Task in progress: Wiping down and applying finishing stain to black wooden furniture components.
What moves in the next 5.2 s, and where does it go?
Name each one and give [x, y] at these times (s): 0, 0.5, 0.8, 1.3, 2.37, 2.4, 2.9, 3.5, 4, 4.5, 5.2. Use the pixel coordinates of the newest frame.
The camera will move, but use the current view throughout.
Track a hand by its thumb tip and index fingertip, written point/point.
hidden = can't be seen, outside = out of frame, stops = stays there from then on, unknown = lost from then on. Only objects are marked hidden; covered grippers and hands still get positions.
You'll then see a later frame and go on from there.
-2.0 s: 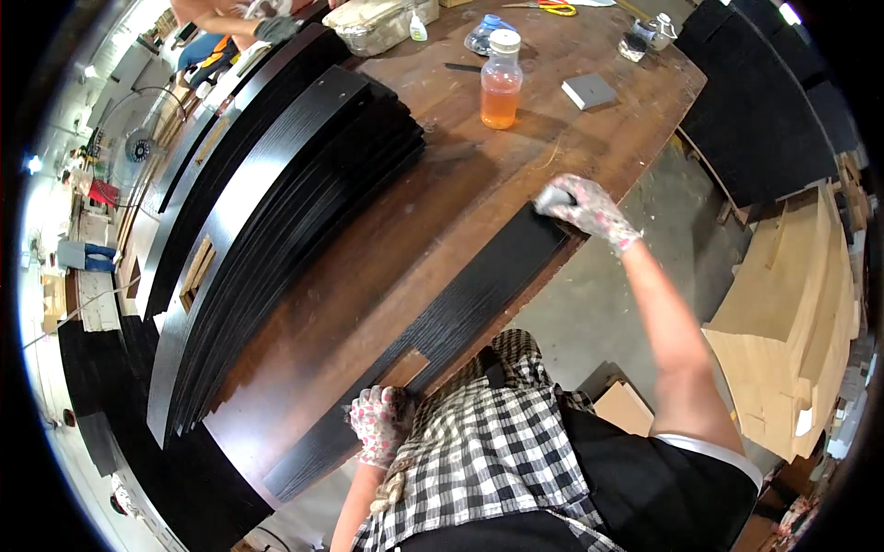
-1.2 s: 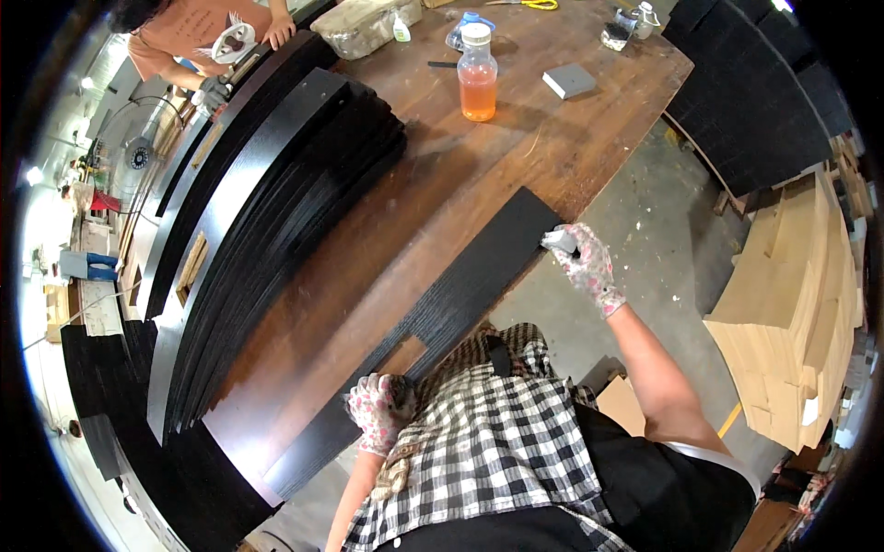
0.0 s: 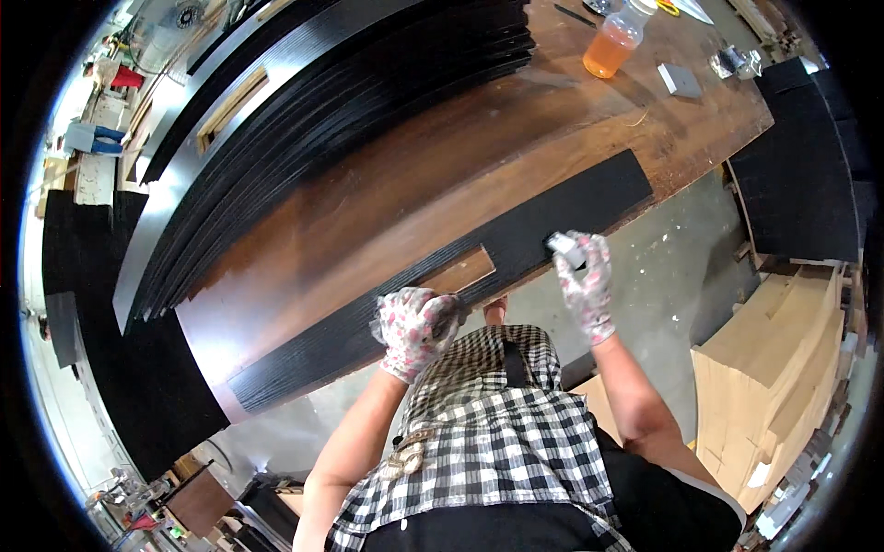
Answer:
black wooden plank with rectangular cutout: [467, 259] [504, 211] [504, 211] [504, 211] [504, 211] [504, 211] [504, 211] [504, 211] [504, 211] [510, 240] [522, 237]
small gray sanding block: [565, 248] [530, 268] [465, 289] [308, 336] [299, 340] [292, 332] [402, 248] [709, 89] [707, 88] [716, 87] [716, 87]
stained gray rag: [439, 317] [453, 368] [457, 375] [454, 385] [454, 380] [454, 381] [451, 356] [589, 276] [562, 248] [427, 257] [318, 308]
left hand: [456, 321]/[453, 304] [467, 369]/[462, 353] [465, 368]/[457, 356] [459, 380]/[447, 375] [461, 373]/[448, 366] [462, 372]/[448, 364] [459, 354]/[453, 340] [596, 269]/[592, 255] [565, 252]/[560, 240] [436, 259]/[417, 246] [327, 318]/[311, 306]
right hand: [552, 261]/[560, 243] [520, 280]/[521, 258] [466, 294]/[462, 271] [324, 336]/[310, 319] [294, 324]/[301, 309] [292, 317]/[300, 302] [405, 253]/[388, 226] [697, 89]/[702, 81] [701, 87]/[709, 76] [584, 157]/[580, 128] [608, 141]/[602, 121]

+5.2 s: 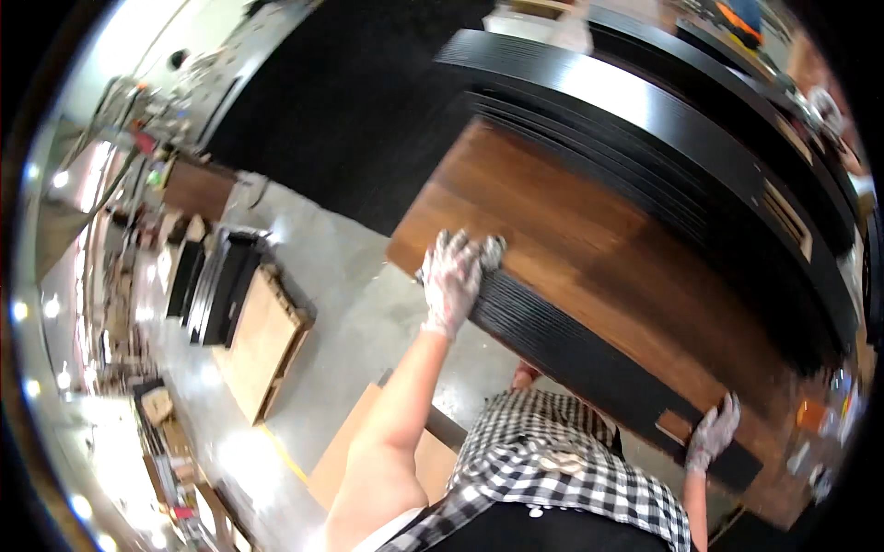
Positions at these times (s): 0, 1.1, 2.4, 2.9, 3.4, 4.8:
black wooden plank with rectangular cutout: [608, 379] [599, 345] [607, 367] [593, 378] [596, 379] [593, 386]
stained gray rag: [483, 253] [653, 378] [716, 439] [739, 472] [746, 484] [703, 449]
left hand: [480, 264]/[482, 245] [656, 395]/[676, 376] [575, 398]/[614, 355] [551, 401]/[592, 358] [565, 416]/[606, 367] [570, 405]/[608, 368]
right hand: [717, 410]/[730, 396] [711, 409]/[725, 395] [706, 441]/[723, 435] [728, 465]/[739, 458] [734, 479]/[748, 471] [685, 435]/[707, 419]

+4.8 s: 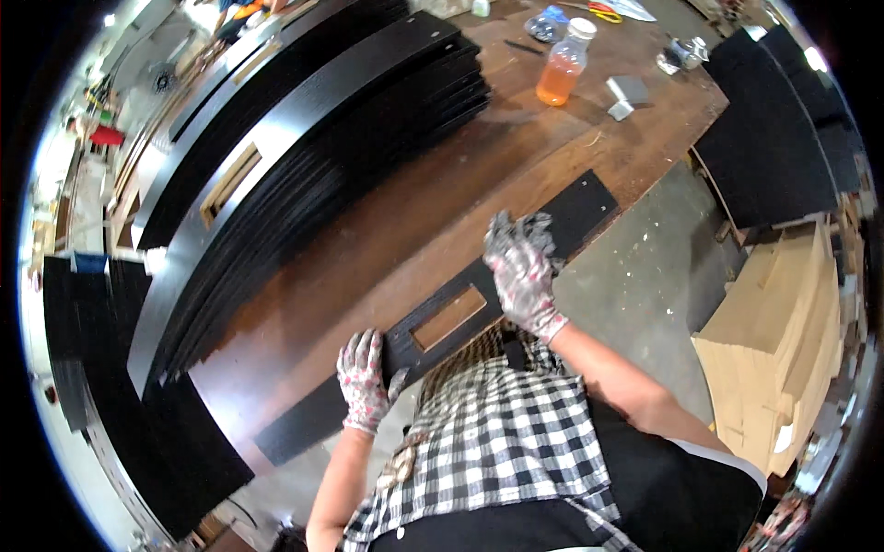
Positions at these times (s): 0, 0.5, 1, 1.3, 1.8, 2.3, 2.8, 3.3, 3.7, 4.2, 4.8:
black wooden plank with rectangular cutout: [435, 324] [422, 335] [428, 322] [438, 328] [277, 261] [256, 173] [262, 155] [231, 193] stops
stained gray rag: [525, 233] [478, 287] [501, 336] [501, 294] [433, 290] [566, 179] [398, 261] [401, 197] [314, 322] [330, 249] [305, 468]
left hand: [405, 371]/[377, 333] [425, 376]/[406, 324] [419, 378]/[402, 324] [432, 392]/[413, 336] [266, 350]/[216, 275] [225, 274]/[190, 205] [232, 256]/[194, 199] [303, 363]/[288, 353] [348, 442]/[339, 436] [334, 413]/[326, 403] [289, 478]/[283, 476]
right hand: [496, 255]/[492, 224] [480, 322]/[466, 312] [492, 322]/[472, 304] [509, 267]/[495, 271] [435, 283]/[413, 263] [568, 173]/[561, 162] [383, 281]/[368, 267] [395, 226]/[384, 198] [340, 332]/[307, 331] [346, 279]/[326, 260] [315, 462]/[296, 471]

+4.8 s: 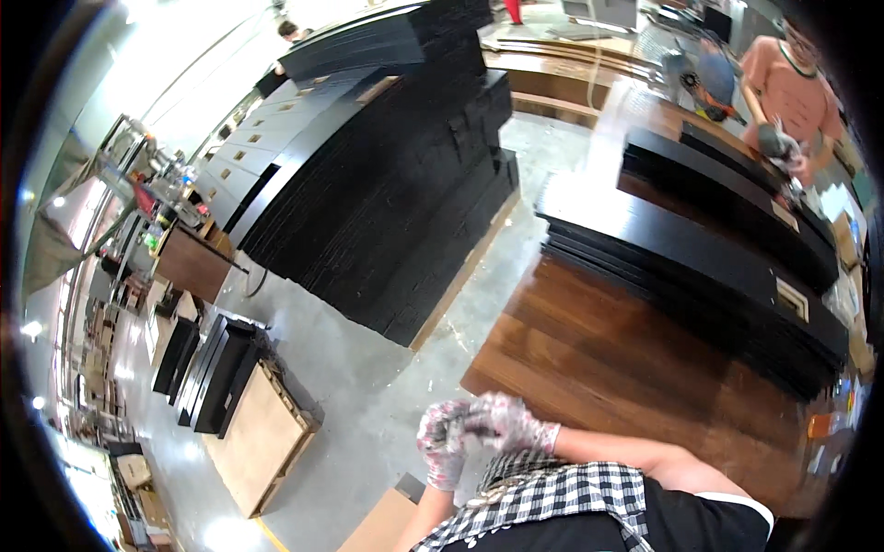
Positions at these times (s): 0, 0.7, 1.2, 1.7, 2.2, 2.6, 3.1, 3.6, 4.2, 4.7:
black wooden plank with rectangular cutout: [732, 262] [732, 262] [732, 262] [732, 262] [732, 262] [732, 262] [720, 275] [683, 295] [681, 349] [632, 410]
stained gray rag: [467, 422] [722, 548] [716, 448] [754, 460] [739, 489] [765, 470] [805, 416] [787, 465] [772, 482] [749, 503]
bundle of black wooden planks: [721, 279] [721, 279] [721, 279] [721, 279] [721, 279] [721, 279] [704, 288] [673, 303] [666, 353] [625, 401]
left hand: [455, 417]/[460, 412] [641, 441]/[654, 441] [637, 458]/[650, 459] [599, 364]/[610, 362] [626, 363]/[635, 366] [528, 182]/[526, 160] [444, 159]/[446, 169] [454, 160]/[461, 165] [421, 195]/[426, 200] [386, 247]/[416, 258]
right hand: [480, 431]/[458, 415] [723, 536]/[735, 528] [706, 457]/[707, 446] [765, 463]/[767, 448] [761, 496]/[759, 498] [804, 441]/[796, 450] [831, 366]/[830, 361] [830, 423]/[826, 418] [814, 438]/[806, 433] [790, 465]/[776, 459]

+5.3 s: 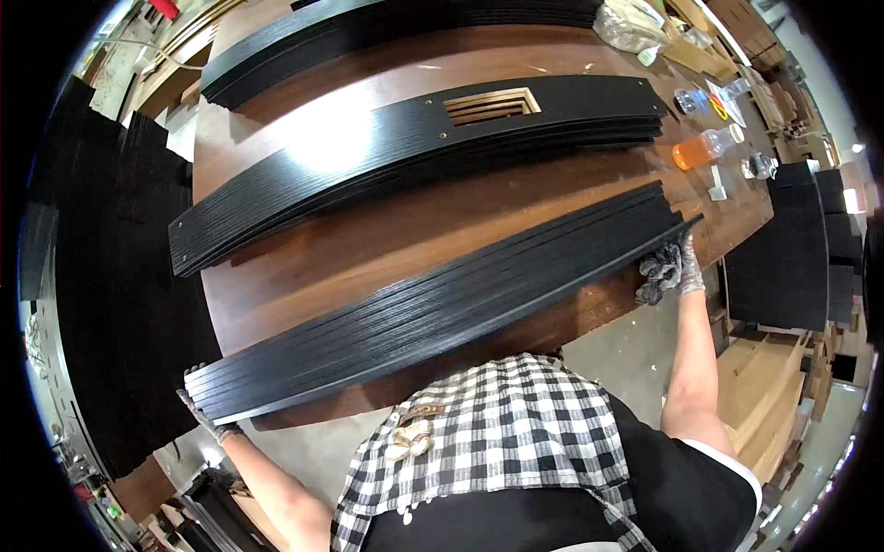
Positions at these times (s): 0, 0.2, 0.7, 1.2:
black wooden plank with rectangular cutout: [477, 331] [470, 347] [466, 345] [456, 334]
bundle of black wooden planks: [463, 301] [457, 316] [458, 311] [444, 301]
left hand: [178, 389]/[188, 368] [180, 394]/[192, 375] [174, 412]/[187, 372] [147, 409]/[152, 375]

